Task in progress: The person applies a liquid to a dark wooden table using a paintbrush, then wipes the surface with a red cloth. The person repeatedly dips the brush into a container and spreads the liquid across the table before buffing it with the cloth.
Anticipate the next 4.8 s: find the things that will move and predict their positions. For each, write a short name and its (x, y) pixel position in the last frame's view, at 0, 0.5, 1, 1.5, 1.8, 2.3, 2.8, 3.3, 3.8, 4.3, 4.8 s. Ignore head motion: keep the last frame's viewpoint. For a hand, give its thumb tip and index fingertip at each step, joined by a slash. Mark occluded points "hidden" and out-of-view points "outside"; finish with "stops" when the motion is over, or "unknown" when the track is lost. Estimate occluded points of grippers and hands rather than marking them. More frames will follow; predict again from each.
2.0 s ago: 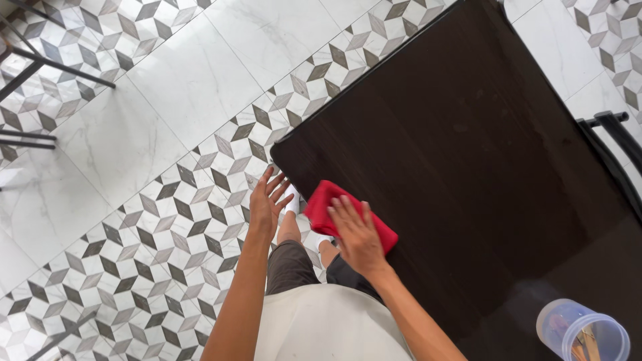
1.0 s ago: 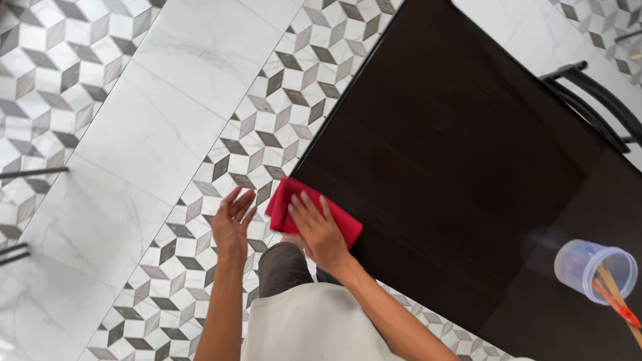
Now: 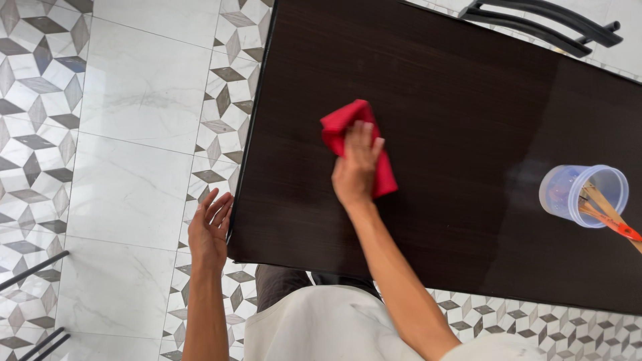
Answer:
red cloth: (359, 148) (444, 190) (440, 218) (434, 195) (513, 136) (524, 133) (535, 116) (508, 113) (421, 153) (352, 154) (358, 99)
left hand: (199, 205)/(217, 191) (235, 184)/(233, 170) (256, 168)/(244, 155) (262, 165)/(249, 151) (263, 169)/(247, 156) (267, 169)/(250, 156) (269, 167)/(253, 155) (267, 169)/(247, 160) (262, 166)/(245, 153) (247, 165)/(248, 156) (253, 162)/(260, 157)
right hand: (347, 155)/(350, 128) (431, 190)/(441, 166) (433, 226)/(432, 205) (423, 203)/(426, 180) (496, 129)/(517, 110) (509, 135)/(529, 111) (521, 118)/(539, 91) (494, 122)/(506, 93) (410, 167)/(401, 143) (343, 169)/(331, 143) (341, 116)/(341, 83)

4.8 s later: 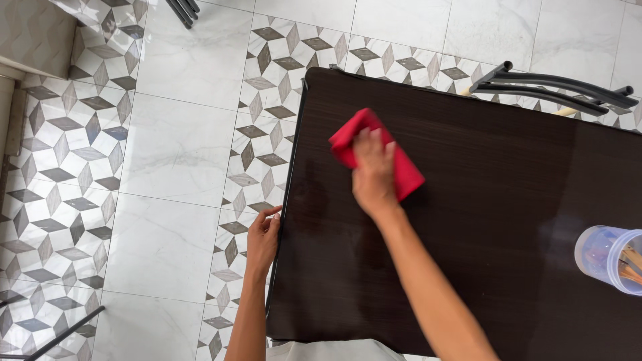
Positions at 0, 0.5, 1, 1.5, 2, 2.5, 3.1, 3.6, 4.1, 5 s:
red cloth: (376, 154) (377, 138) (341, 148) (332, 144) (363, 111) (455, 118) (567, 137) (440, 193) (446, 159) (353, 291)
left hand: (276, 216)/(282, 209) (277, 209)/(290, 205) (282, 200)/(290, 190) (277, 185)/(294, 183) (278, 178)/(290, 177) (285, 173)/(288, 177) (289, 177)/(280, 176) (315, 214)/(287, 192) (293, 219)/(281, 184) (264, 255)/(265, 225)
right hand: (361, 169)/(359, 139) (365, 147)/(361, 117) (332, 164)/(321, 135) (324, 155)/(313, 126) (356, 124)/(350, 95) (439, 125)/(450, 96) (551, 138)/(570, 110) (432, 201)/(422, 181) (433, 169)/(427, 146) (343, 296)/(326, 276)

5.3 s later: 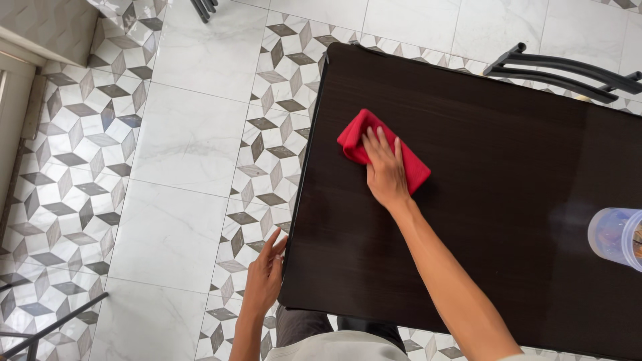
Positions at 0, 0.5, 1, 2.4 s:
red cloth: (383, 152) (327, 264) (318, 263) (344, 168)
left hand: (276, 256)/(278, 229) (258, 278)/(266, 260) (255, 284)/(257, 257) (336, 178)/(334, 148)
right hand: (373, 163)/(364, 135) (324, 275)/(300, 261) (310, 274)/(289, 256) (337, 183)/(341, 151)

